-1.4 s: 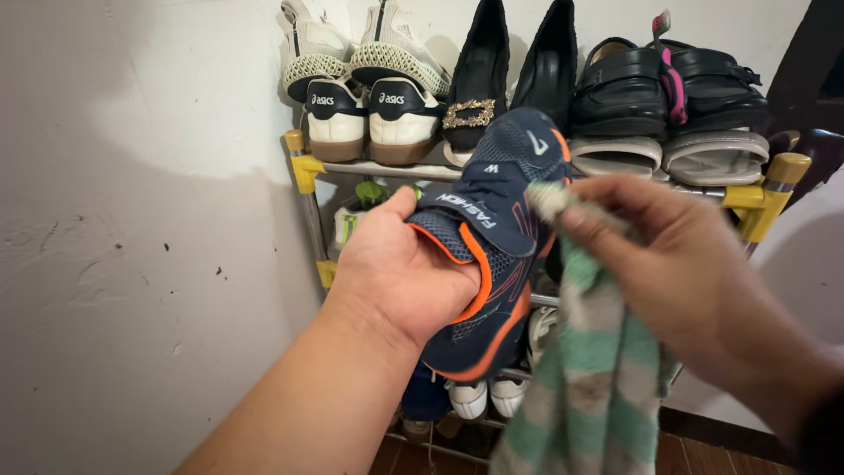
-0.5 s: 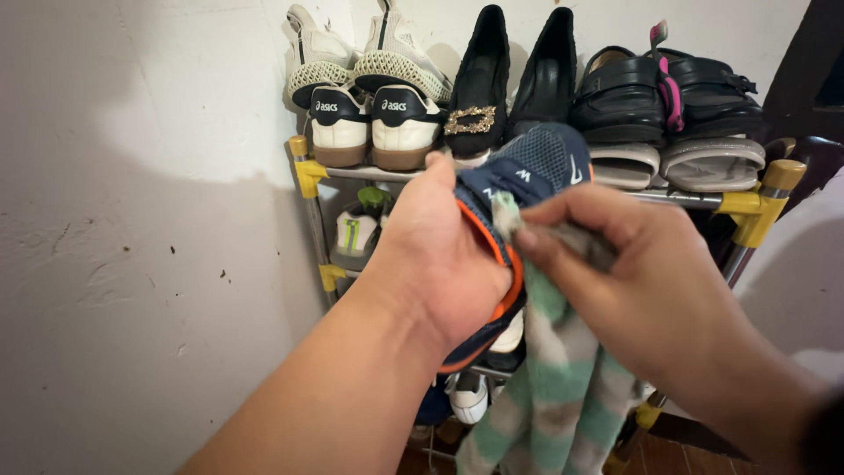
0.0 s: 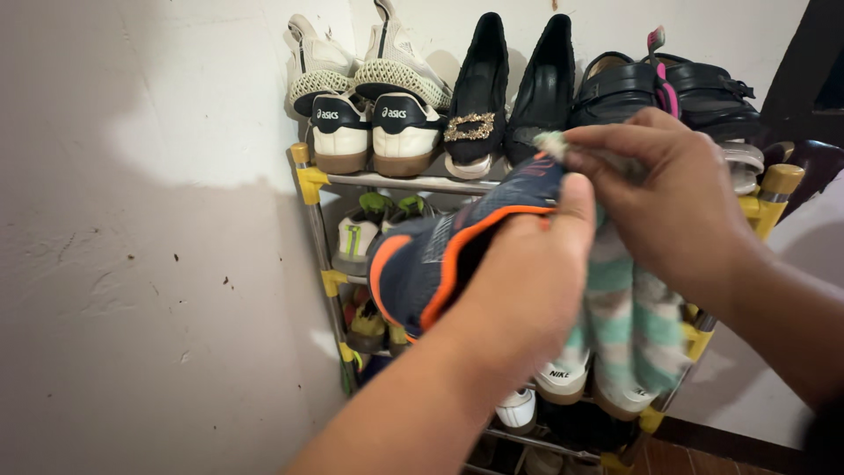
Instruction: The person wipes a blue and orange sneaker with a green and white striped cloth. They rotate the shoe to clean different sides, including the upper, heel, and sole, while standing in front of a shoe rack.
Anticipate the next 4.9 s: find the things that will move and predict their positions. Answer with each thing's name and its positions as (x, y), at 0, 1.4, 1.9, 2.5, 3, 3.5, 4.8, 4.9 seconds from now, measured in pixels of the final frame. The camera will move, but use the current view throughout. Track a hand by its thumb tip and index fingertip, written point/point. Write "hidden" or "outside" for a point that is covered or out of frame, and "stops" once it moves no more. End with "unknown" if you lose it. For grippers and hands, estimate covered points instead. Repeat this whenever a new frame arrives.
blue and orange sneaker: (462, 235) (457, 235) (535, 197) (512, 229) (543, 246) (522, 269) (534, 247) (551, 242)
green and white striped cloth: (620, 290) (592, 328) (594, 333) (602, 348) (628, 311) (603, 352) stops
left hand: (578, 181)/(607, 221) (597, 187)/(595, 282) (424, 125)/(556, 132) (472, 173)/(480, 172) (502, 200)/(521, 190) (490, 223)/(510, 214) (501, 189)/(543, 186) (531, 185)/(571, 180)
right hand: (570, 166)/(562, 141) (561, 185)/(545, 155) (571, 229)/(562, 202) (597, 226)/(586, 202) (600, 132)/(616, 124) (575, 200)/(595, 192) (601, 246)/(615, 237) (621, 209)/(643, 204)

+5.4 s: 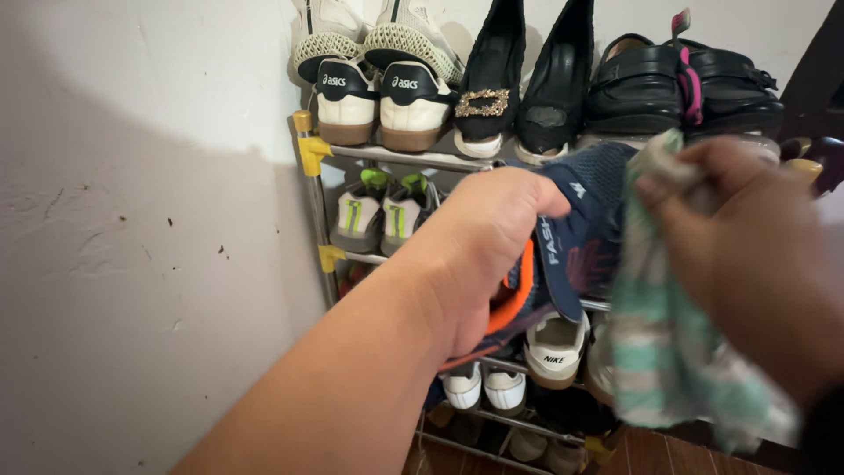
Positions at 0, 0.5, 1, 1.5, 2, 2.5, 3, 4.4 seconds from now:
blue and orange sneaker: (554, 251) (536, 236) (540, 208) (531, 173) (561, 175) (549, 195) (543, 188) (529, 176)
green and white striped cloth: (659, 303) (636, 288) (599, 270) (622, 291) (604, 273) (596, 334) (592, 334) (569, 349)
left hand: (560, 198)/(561, 233) (536, 156)/(553, 204) (532, 115)/(554, 157) (585, 134)/(581, 181) (527, 86)/(566, 107) (475, 129)/(545, 101) (464, 126)/(524, 94) (463, 119)/(525, 91)
right hand: (644, 189)/(646, 187) (626, 146)/(662, 128) (626, 153)/(637, 128) (636, 134)/(659, 120) (620, 167)/(626, 166) (606, 194)/(618, 169) (594, 199)/(622, 187) (577, 227)/(607, 220)

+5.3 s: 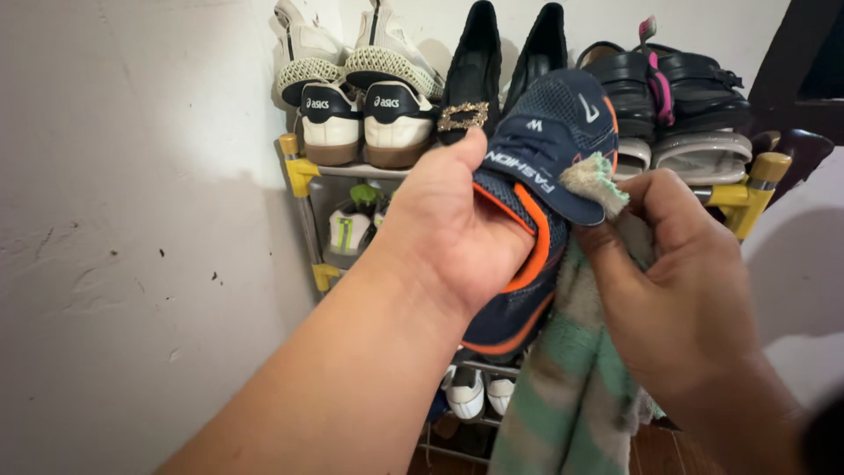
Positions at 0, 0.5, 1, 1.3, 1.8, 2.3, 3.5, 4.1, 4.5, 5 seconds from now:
blue and orange sneaker: (541, 205) (524, 236) (502, 257) (492, 275) (484, 263) (502, 245) (474, 211) (467, 229) (476, 230) (437, 216)
green and white striped cloth: (574, 343) (596, 295) (595, 329) (574, 369) (568, 348) (561, 303) (659, 306) (612, 322) (618, 316) (630, 294)
left hand: (480, 126)/(539, 111) (459, 158)/(512, 153) (428, 174)/(496, 166) (429, 183)/(505, 190) (496, 199)/(506, 216) (535, 168)/(541, 169) (635, 227)/(602, 233) (578, 273)/(606, 292) (595, 284)/(565, 260) (501, 174)/(526, 217)
right hand: (582, 224)/(593, 212) (572, 199)/(578, 174) (552, 204)/(565, 193) (539, 250)/(527, 205) (543, 242)/(542, 229) (535, 182)/(515, 142) (604, 160)/(592, 148) (553, 192)/(533, 177) (558, 181)/(544, 165) (653, 112)/(640, 113)

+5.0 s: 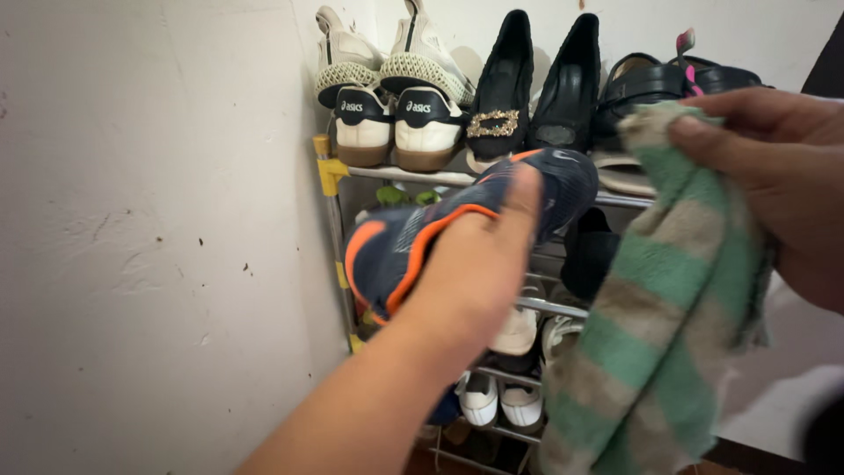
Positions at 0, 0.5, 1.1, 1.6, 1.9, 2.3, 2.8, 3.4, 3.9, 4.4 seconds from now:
blue and orange sneaker: (462, 218) (565, 223) (537, 233) (566, 283) (562, 276) (528, 265) (572, 283) (498, 273) (534, 262) (515, 245)
green and white striped cloth: (653, 303) (616, 295) (627, 329) (659, 315) (656, 250) (632, 369) (674, 250) (629, 361) (626, 349) (648, 348)
left hand: (528, 179)/(550, 222) (541, 132)/(585, 147) (479, 154)/(520, 155) (569, 212)/(588, 232) (543, 193)/(568, 209) (506, 193)/(542, 205) (573, 180)/(613, 226) (449, 195)/(498, 207) (560, 180)/(580, 211) (525, 166)/(552, 211)
right hand: (684, 122)/(670, 123) (588, 180)/(583, 148) (642, 202)/(638, 194) (617, 144)/(631, 129) (602, 139)/(602, 140) (574, 246)/(574, 227) (614, 114)/(621, 110) (587, 261)/(574, 256) (618, 210)/(601, 213) (597, 241)/(591, 211)

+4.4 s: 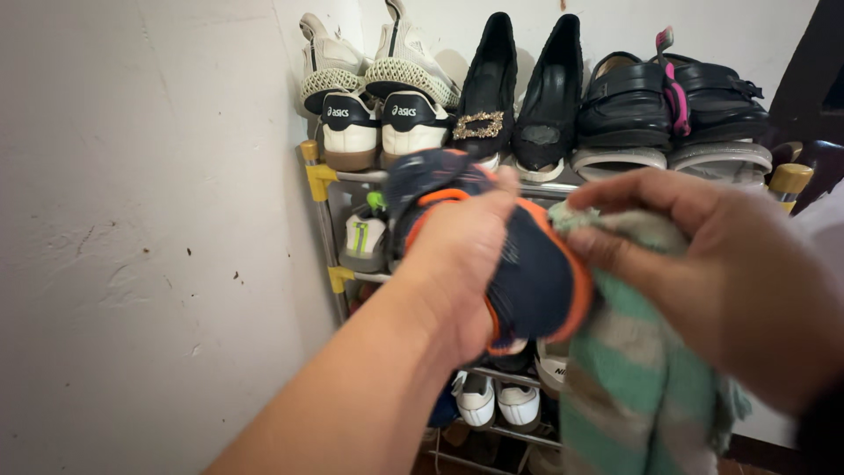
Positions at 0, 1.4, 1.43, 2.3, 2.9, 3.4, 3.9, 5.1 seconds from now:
blue and orange sneaker: (501, 251) (501, 294) (501, 294) (482, 279) (474, 263) (474, 263) (489, 275) (485, 295)
green and white striped cloth: (630, 350) (607, 368) (605, 368) (591, 364) (597, 369) (597, 364) (601, 330) (630, 364)
left hand: (508, 174)/(536, 217) (509, 202)/(542, 245) (513, 207)/(544, 246) (520, 211)/(529, 257) (482, 157)/(512, 204) (460, 164)/(514, 221) (477, 185)/(527, 237) (453, 201)/(510, 237)
right hand: (578, 246)/(573, 217) (552, 227)/(552, 240) (551, 216)/(544, 231) (551, 244)/(533, 241) (533, 249)/(550, 248) (539, 245)/(548, 242) (540, 235)/(545, 244) (544, 280)/(554, 274)

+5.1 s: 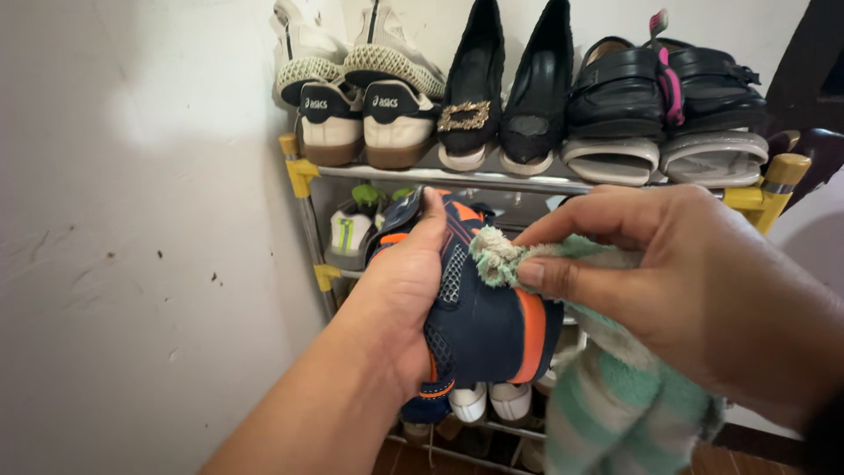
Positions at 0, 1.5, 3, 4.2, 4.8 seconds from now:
blue and orange sneaker: (468, 290) (481, 376) (528, 238) (472, 243) (451, 210)
green and white striped cloth: (622, 363) (556, 343) (625, 328) (629, 327) (632, 331)
left hand: (432, 190)/(494, 228) (446, 309)/(483, 319) (495, 178)/(514, 194) (528, 157)/(529, 184) (515, 140)/(534, 175)
right hand: (530, 273)/(542, 266) (525, 351)/(527, 333) (599, 168)/(616, 168) (606, 201)/(613, 183) (599, 202)/(611, 183)

